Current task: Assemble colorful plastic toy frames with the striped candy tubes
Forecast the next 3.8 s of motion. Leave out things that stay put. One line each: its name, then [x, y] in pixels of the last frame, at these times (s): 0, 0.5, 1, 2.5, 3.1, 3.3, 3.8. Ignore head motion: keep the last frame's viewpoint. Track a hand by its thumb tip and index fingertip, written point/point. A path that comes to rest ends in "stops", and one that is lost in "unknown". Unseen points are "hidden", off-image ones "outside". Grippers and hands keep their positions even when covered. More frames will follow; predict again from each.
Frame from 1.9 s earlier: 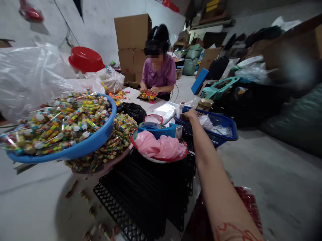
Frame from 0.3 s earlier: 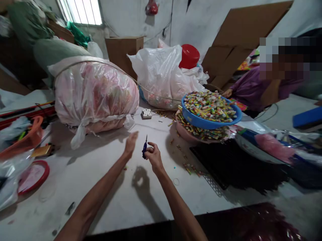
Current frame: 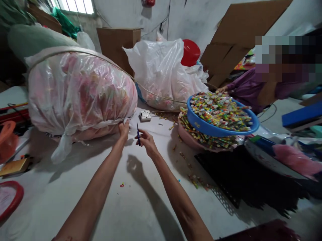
blue-handled scissors: [138, 135] [133, 129] [134, 128] [137, 130] [122, 142] [85, 149] [70, 147]
large white bag of toy frames: [121, 102] [80, 91] [81, 91] [81, 92] [87, 93] [86, 94] [81, 94]
right hand: [138, 139]/[138, 131] [127, 123]/[129, 128] [127, 123]/[131, 127] [128, 130]/[135, 133] [111, 140]/[116, 144] [68, 147]/[79, 153] [52, 140]/[69, 149]

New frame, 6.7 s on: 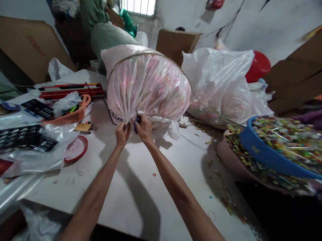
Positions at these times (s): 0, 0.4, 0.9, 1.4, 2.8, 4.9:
blue-handled scissors: [137, 122] [135, 131] [132, 129] [150, 136] [207, 190] outside
large white bag of toy frames: [147, 87] [149, 88] [148, 87] [147, 87] [140, 90] [154, 131]
left hand: [129, 124]/[129, 127] [128, 125]/[129, 127] [129, 124]/[127, 130] [122, 123]/[123, 129] [152, 103]/[154, 102] [113, 155]/[116, 155]
right hand: [133, 119]/[136, 117] [124, 123]/[128, 130] [122, 119]/[126, 127] [139, 128]/[142, 135] [203, 188]/[203, 182] outside/[184, 229]

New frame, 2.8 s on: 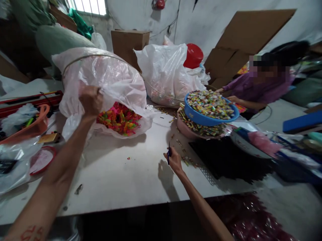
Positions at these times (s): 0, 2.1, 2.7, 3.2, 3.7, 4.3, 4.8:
blue-handled scissors: [169, 153] [158, 201] [250, 207] [283, 180] [309, 158] hidden hidden
large white bag of toy frames: [105, 90] [130, 125] stops
red-rimmed white bowl with pink contents: [256, 144] [256, 144] [256, 144] [256, 144] [256, 144] [259, 145] [278, 145]
left hand: [104, 97]/[107, 95] [89, 154]/[93, 154] [169, 179]/[168, 177] [184, 178]/[183, 180] [179, 179]/[180, 180] [184, 177]/[182, 180] [177, 177]/[181, 177]
right hand: [165, 153]/[167, 149] [154, 203]/[156, 186] [245, 209]/[243, 203] unknown

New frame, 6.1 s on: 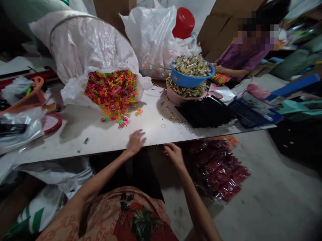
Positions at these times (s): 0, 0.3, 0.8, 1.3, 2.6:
blue plastic basin: [192, 72] [192, 72] [192, 72] [192, 72] [165, 94]
heap of white-capped candy tubes: [192, 66] [192, 66] [192, 66] [192, 66] [159, 99]
left hand: [147, 138]/[148, 134] [103, 124]/[103, 121] [128, 125]/[128, 121] [169, 79]/[170, 80] [145, 100]/[155, 100]
right hand: [165, 144]/[165, 143] [138, 129]/[139, 123] [174, 119]/[178, 117] [210, 80]/[211, 80] [179, 79]/[177, 78]

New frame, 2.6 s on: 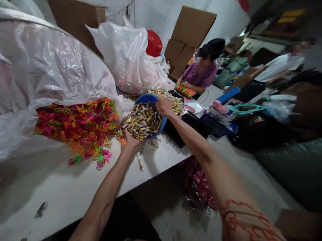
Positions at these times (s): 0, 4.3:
heap of white-capped candy tubes: [141, 122] [142, 131]

